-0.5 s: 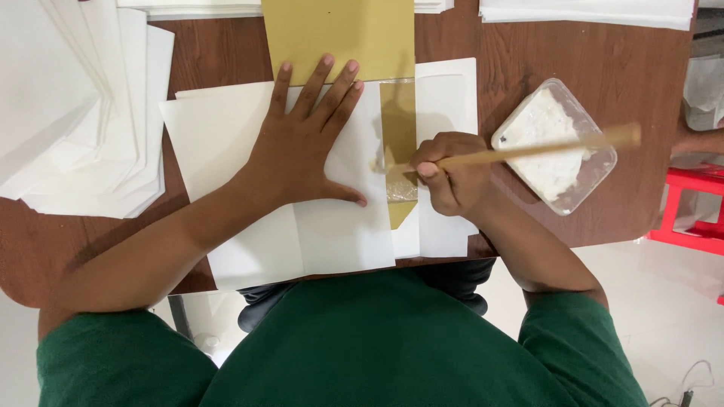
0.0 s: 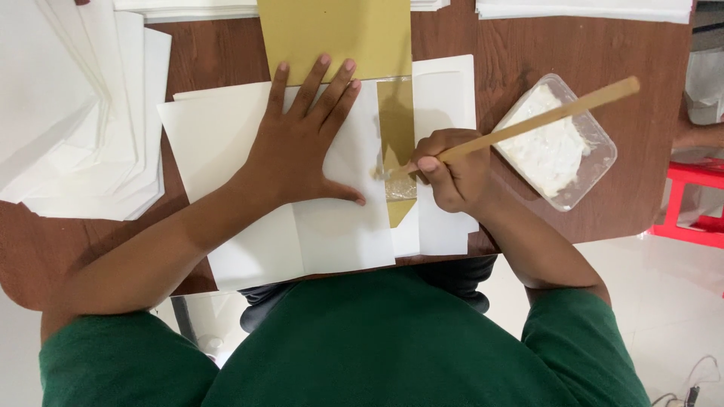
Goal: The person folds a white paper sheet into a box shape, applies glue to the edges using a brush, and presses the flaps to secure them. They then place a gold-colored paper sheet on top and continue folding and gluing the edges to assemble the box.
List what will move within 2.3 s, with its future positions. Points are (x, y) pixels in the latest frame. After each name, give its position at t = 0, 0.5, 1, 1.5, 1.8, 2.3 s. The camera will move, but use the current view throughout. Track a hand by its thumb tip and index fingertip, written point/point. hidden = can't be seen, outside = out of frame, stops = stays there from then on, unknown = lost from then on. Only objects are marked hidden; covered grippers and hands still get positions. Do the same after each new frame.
long wooden glue brush: (511, 130) (509, 132) outside (658, 252) (696, 266) outside
left hand: (366, 206)/(356, 80) (367, 209)/(355, 81) (372, 175)/(368, 81) (529, 197)/(605, 125) (497, 183)/(594, 108) (511, 184)/(621, 99)
right hand: (424, 156)/(412, 166) (427, 155)/(418, 169) outside (642, 209)/(617, 197) (655, 218)/(632, 210) (718, 215)/(687, 210)

